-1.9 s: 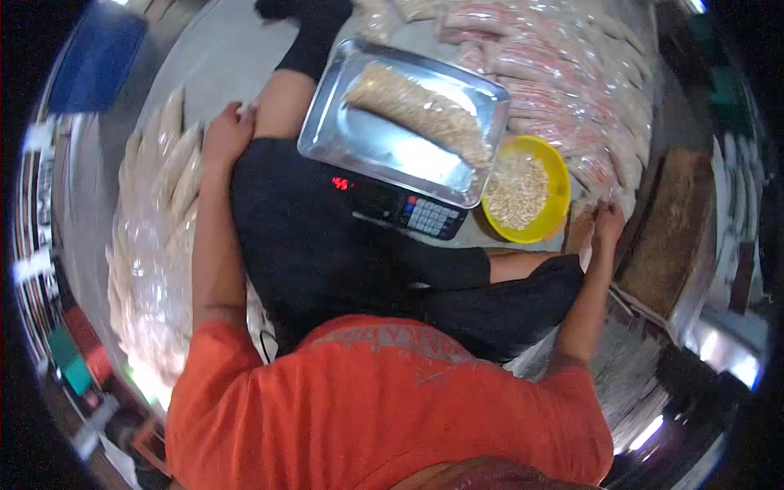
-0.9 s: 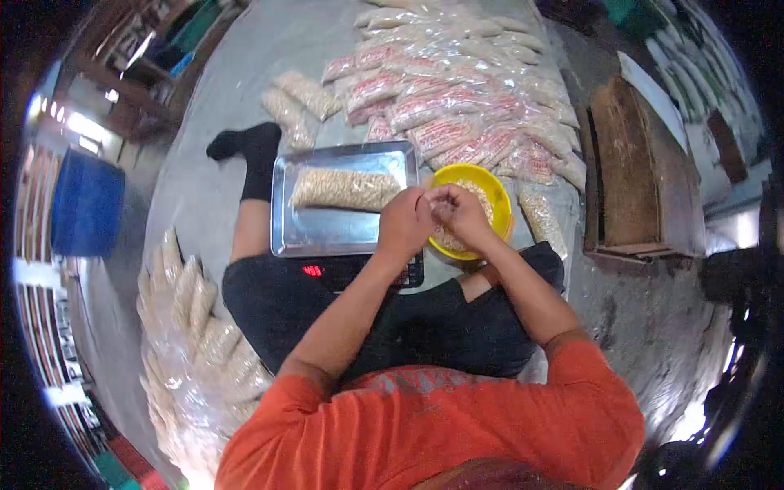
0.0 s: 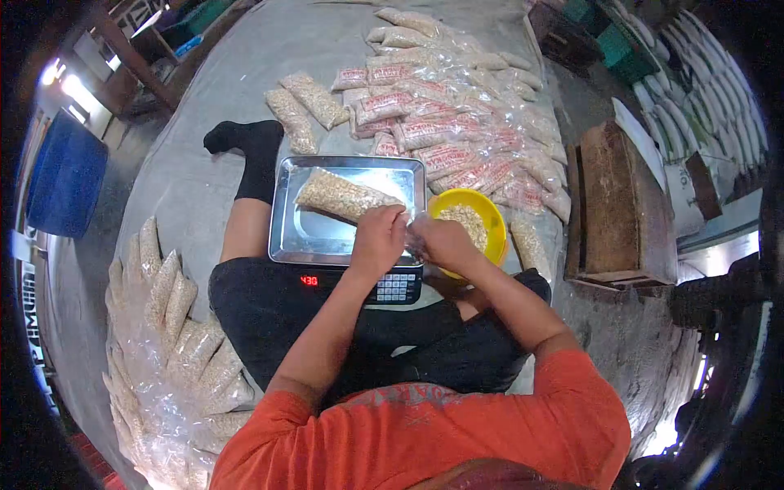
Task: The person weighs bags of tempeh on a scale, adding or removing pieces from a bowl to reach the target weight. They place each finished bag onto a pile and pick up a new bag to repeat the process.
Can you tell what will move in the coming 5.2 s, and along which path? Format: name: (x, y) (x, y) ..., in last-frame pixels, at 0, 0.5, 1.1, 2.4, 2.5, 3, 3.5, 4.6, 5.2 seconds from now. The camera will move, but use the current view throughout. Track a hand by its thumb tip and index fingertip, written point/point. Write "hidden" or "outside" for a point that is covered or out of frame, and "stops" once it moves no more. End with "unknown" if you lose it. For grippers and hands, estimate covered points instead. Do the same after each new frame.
clear bag of tempeh soybeans: (349, 200) (359, 203) (354, 209) (111, 258) (129, 276) hidden hidden hidden hidden
clear bag of tempeh soybeans: (529, 245) (529, 245) (526, 238) (353, 204) (353, 204) (353, 204) (353, 204) (353, 204) (335, 199)
clear bag of tempeh soybeans: hidden hidden hidden hidden hidden hidden (484, 45) (552, 232) (557, 241)
left hand: (406, 216)/(405, 210) (426, 247)/(423, 236) (473, 327)/(472, 312) (90, 255)/(85, 255) (118, 289)/(112, 292) (169, 236)/(161, 238) (181, 247)/(175, 251) (351, 344)/(324, 343) (408, 221)/(411, 206)
right hand: (419, 238)/(420, 228) (466, 234)/(475, 234) (516, 202)/(531, 186) (457, 123)/(463, 130) (455, 92)/(463, 99) (448, 47)/(456, 39) (514, 26)/(513, 27) (455, 215)/(455, 210) (535, 178)/(561, 171)

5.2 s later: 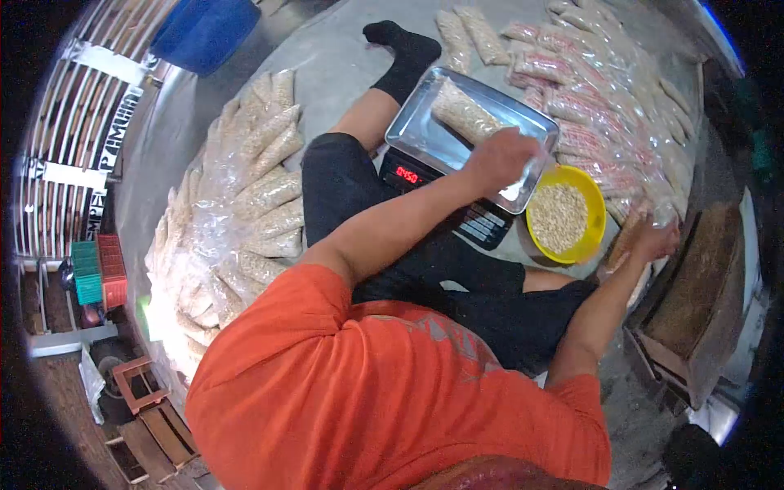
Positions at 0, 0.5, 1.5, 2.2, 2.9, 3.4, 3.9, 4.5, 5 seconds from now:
clear bag of tempeh soybeans: (468, 116) (234, 76) hidden hidden hidden hidden hidden hidden hidden
clear bag of tempeh soybeans: (639, 279) (635, 282) (485, 146) (490, 146) (481, 140) (481, 140) (475, 133) (332, 150) hidden
clear bag of tempeh soybeans: (625, 238) (625, 238) (625, 238) (625, 238) (607, 239) (625, 258) (592, 195) (484, 127) (479, 128)
left hand: (524, 163)/(532, 150) (196, 24)/(198, 20) (396, 223)/(384, 197) (551, 216)/(546, 198) (525, 305)/(527, 293) (538, 225)/(559, 185) (528, 208)/(538, 185) (279, 95)/(271, 76) (226, 156)/(222, 159)
right hand: (651, 208)/(676, 217) (671, 242)/(680, 244) (607, 175)/(607, 176) (558, 205)/(560, 199) (630, 190)/(655, 188) (659, 233)/(666, 237) (677, 106)/(685, 128) (547, 179)/(548, 176) (615, 70)/(616, 74)

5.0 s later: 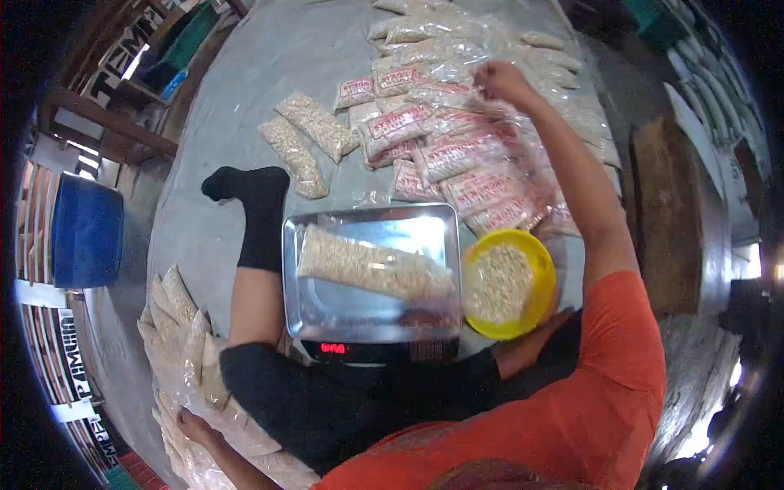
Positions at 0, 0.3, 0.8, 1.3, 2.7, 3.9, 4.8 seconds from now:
clear bag of tempeh soybeans: (371, 265) (371, 265) (371, 265) (371, 265) (369, 283) (335, 307) hidden
clear bag of tempeh soybeans: hidden hidden hidden (568, 262) (574, 289) (554, 477) (367, 290)
left hand: (179, 399)/(177, 399) (171, 352)/(170, 350) (199, 346)/(206, 349) (471, 352)/(458, 327) (447, 336)/(444, 325) (449, 361)/(451, 330) (404, 413)/(372, 395)
right hand: (476, 75)/(478, 76) (476, 55)/(479, 50) (554, 40)/(557, 39) (572, 202)/(576, 196) (514, 290)/(517, 272) (706, 259)/(695, 247) (541, 236)/(549, 219)

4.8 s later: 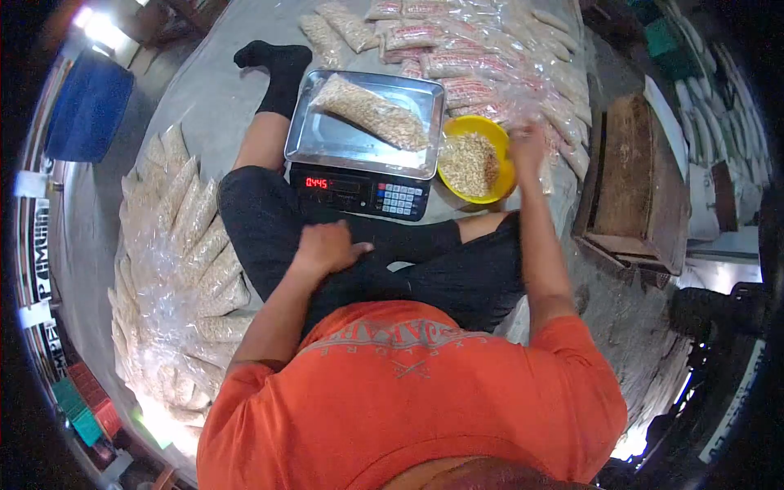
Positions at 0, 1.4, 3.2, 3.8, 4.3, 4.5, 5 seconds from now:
clear bag of tempeh soybeans: (370, 113) (372, 110) (191, 119) hidden hidden hidden hidden
clear bag of tempeh soybeans: (539, 165) (534, 158) (372, 112) stops
left hand: (372, 240)/(344, 223) (415, 162)/(411, 158) (155, 57)/(152, 59) (252, 126)/(248, 128) (302, 45)/(302, 45) (307, 43)/(305, 42) (301, 41)/(298, 38)
right hand: (510, 129)/(519, 120) (476, 141)/(473, 146) (449, 139)/(443, 147) (522, 58)/(525, 68) outside outside outside

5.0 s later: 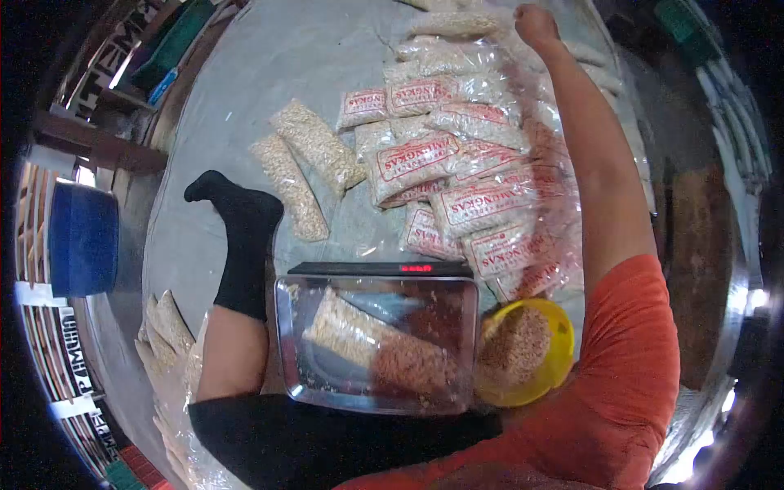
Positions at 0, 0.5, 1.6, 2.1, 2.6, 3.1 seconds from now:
clear bag of tempeh soybeans: (377, 345) (377, 345) (367, 336) (211, 428) (201, 374) (201, 374)
clear bag of tempeh soybeans: (519, 51) (656, 295) (589, 306) (583, 331) (598, 485) (365, 394)
left hand: (259, 192)/(253, 188) (244, 255)/(233, 242) (467, 404)/(480, 385) (109, 392)/(110, 376) (169, 372)/(170, 370) (274, 463)/(238, 446)
right hand: (522, 18)/(525, 19) (694, 183)/(687, 178) (590, 275)/(616, 253) (602, 293)/(624, 272) (651, 477)/(660, 453) (512, 417)/(514, 408)

